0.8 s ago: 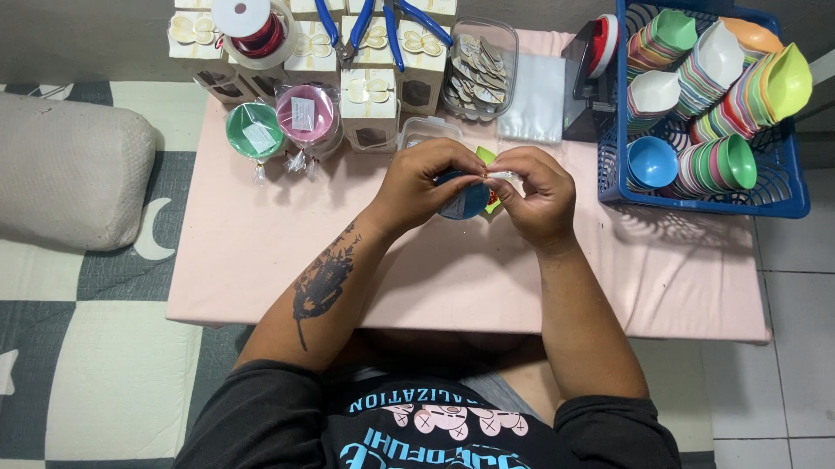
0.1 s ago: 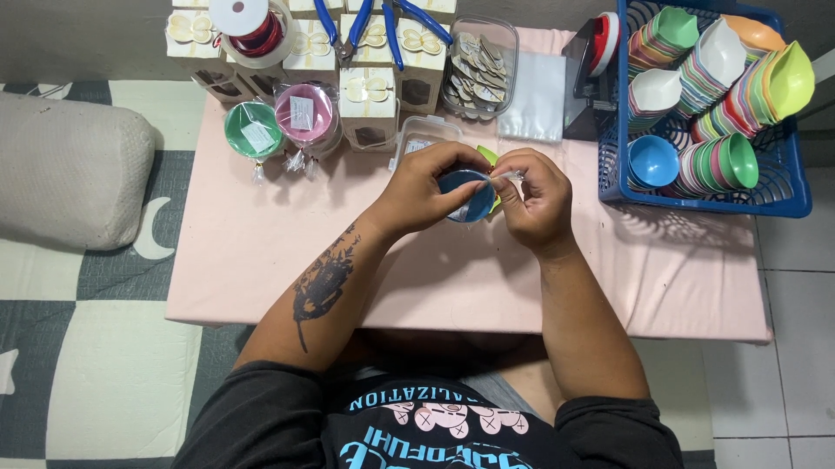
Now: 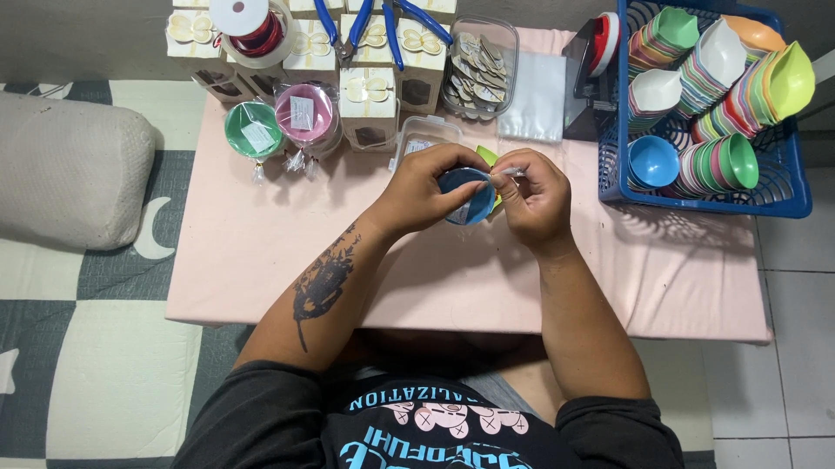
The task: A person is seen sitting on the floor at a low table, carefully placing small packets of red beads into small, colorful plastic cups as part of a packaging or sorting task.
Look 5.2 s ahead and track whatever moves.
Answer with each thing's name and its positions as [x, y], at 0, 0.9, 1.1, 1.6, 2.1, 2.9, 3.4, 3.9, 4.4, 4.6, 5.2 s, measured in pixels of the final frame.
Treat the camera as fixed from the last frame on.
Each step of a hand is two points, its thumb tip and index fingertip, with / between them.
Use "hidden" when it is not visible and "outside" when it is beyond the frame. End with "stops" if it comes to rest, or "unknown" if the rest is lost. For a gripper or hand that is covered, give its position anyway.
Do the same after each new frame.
small blue cup wrapped in clear plastic: [466, 197] [463, 199] [463, 200] [469, 190] [466, 202] [472, 188] [478, 154] [468, 136] [480, 144] [447, 116] [249, 93]
left hand: [482, 184]/[487, 167] [481, 174]/[481, 168] [481, 175]/[483, 170] [486, 195]/[484, 157] [480, 176]/[488, 174] [486, 216]/[500, 160] [479, 173]/[470, 129] [459, 142]/[467, 151] [464, 158]/[463, 116] [433, 133]/[429, 92] [238, 113]/[189, 72]
right hand: [493, 171]/[496, 174] [489, 175]/[492, 168] [488, 175]/[493, 171] [505, 163]/[507, 166] [498, 182]/[510, 211] [510, 168]/[512, 195] [519, 159]/[511, 180] [474, 170]/[478, 174] [455, 187]/[479, 198] [464, 182]/[463, 171] [484, 173]/[478, 164]

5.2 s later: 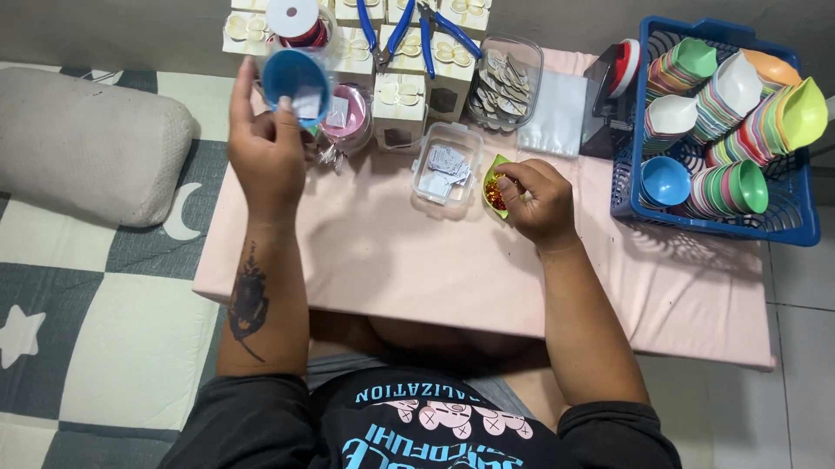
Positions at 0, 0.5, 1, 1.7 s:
small blue cup wrapped in clear plastic: [295, 87] [287, 114] [284, 116] [281, 101]
left hand: [284, 105]/[245, 65] [268, 128]/[251, 104] [264, 122]/[251, 105] [299, 122]/[283, 99]

